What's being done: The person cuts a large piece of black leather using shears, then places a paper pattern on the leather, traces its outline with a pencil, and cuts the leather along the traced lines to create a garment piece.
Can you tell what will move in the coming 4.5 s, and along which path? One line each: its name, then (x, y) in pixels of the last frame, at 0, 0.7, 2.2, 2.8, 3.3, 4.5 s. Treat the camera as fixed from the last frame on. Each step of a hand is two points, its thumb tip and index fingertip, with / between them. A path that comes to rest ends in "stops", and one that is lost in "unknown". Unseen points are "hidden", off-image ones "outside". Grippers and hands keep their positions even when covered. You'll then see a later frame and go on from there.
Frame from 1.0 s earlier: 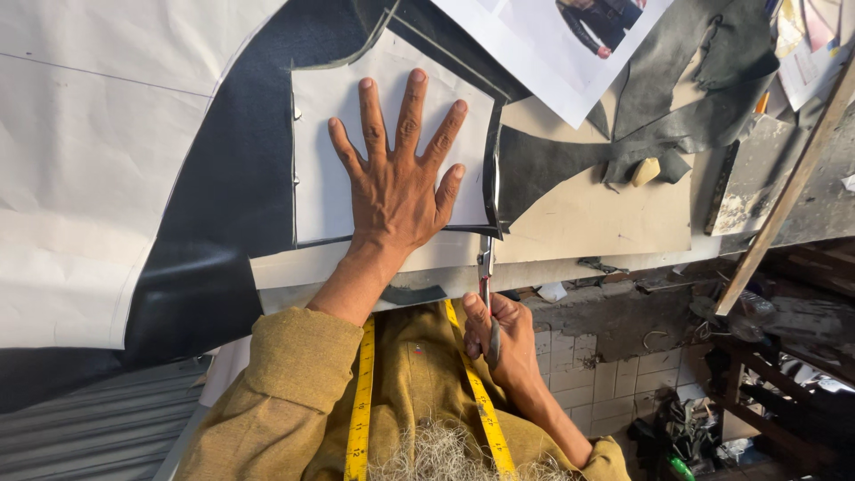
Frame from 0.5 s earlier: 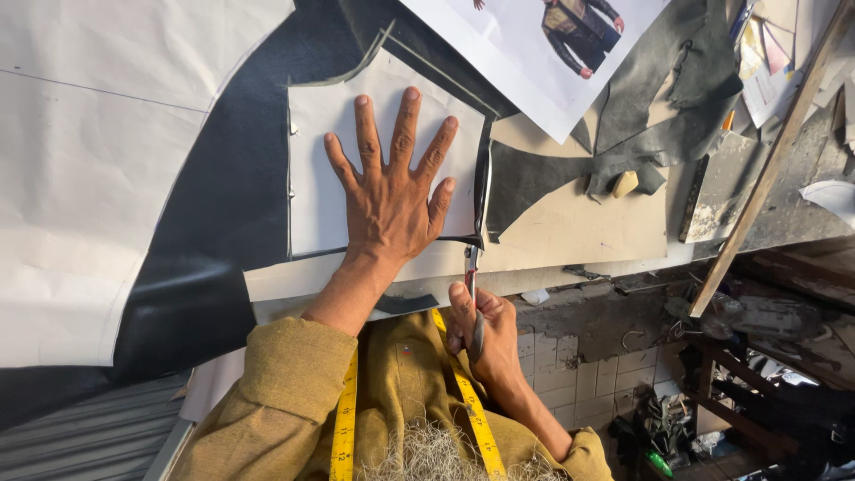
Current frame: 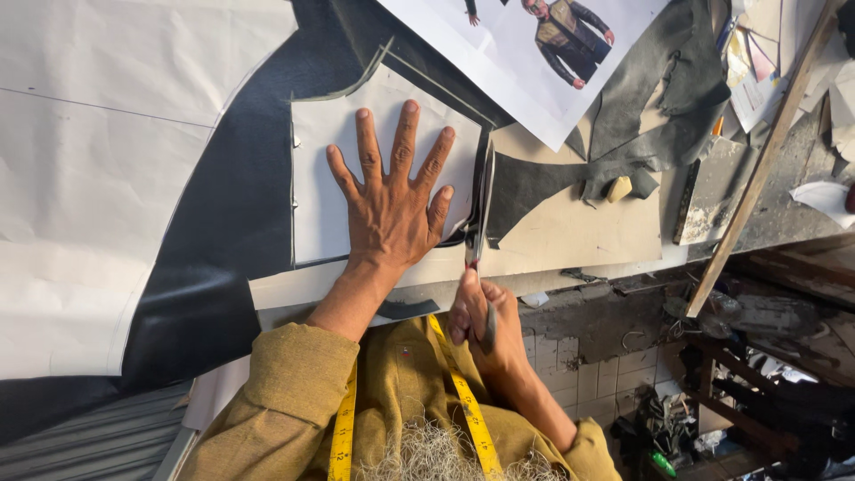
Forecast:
large red-handled shears: (474, 249) (472, 226) (565, 164) (549, 149) (526, 135) (514, 47)
left hand: (449, 187)/(448, 130) (448, 188)/(446, 130) (456, 187)/(436, 125) (458, 187)/(431, 122) (462, 187)/(420, 119) (458, 193)/(422, 122)
right hand: (468, 270)/(467, 311) (473, 256)/(467, 293) (584, 199)/(615, 207) (558, 188)/(591, 198) (538, 175)/(581, 183) (557, 43)/(582, 59)

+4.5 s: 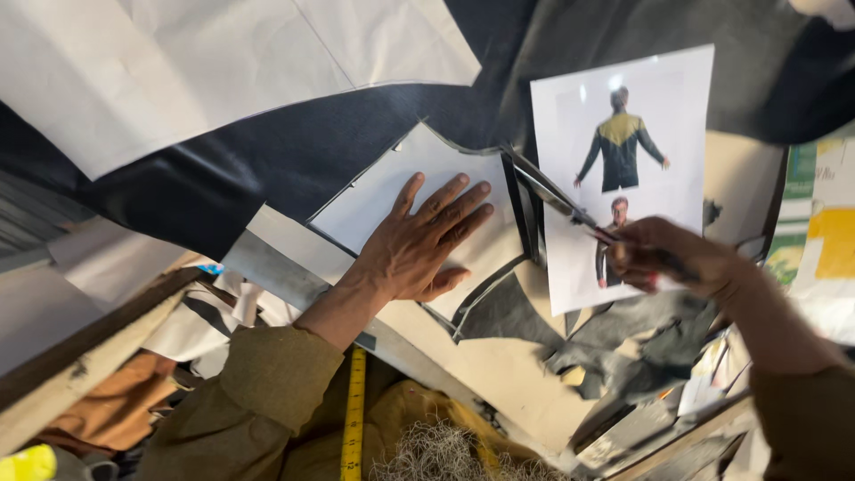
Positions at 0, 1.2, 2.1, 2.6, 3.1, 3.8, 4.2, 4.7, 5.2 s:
large red-handled shears: (586, 220) (587, 163) (533, 207) (511, 200) (552, 267) (326, 372) (286, 349) (258, 301) (259, 262)
left hand: (466, 277)/(487, 209) (468, 282)/(491, 213) (469, 280)/(492, 213) (467, 280)/(489, 211) (464, 276)/(487, 210) (421, 217)/(468, 211) (431, 182)/(470, 209) (459, 197)/(484, 198) (432, 178)/(479, 206)
right hand: (616, 245)/(621, 269) (618, 195)/(629, 190) (539, 248)/(580, 262) (510, 240)/(546, 261) (559, 300)/(543, 326) (277, 396)/(272, 416) (256, 391)/(247, 406) (249, 344)/(211, 352) (214, 274)/(194, 300)

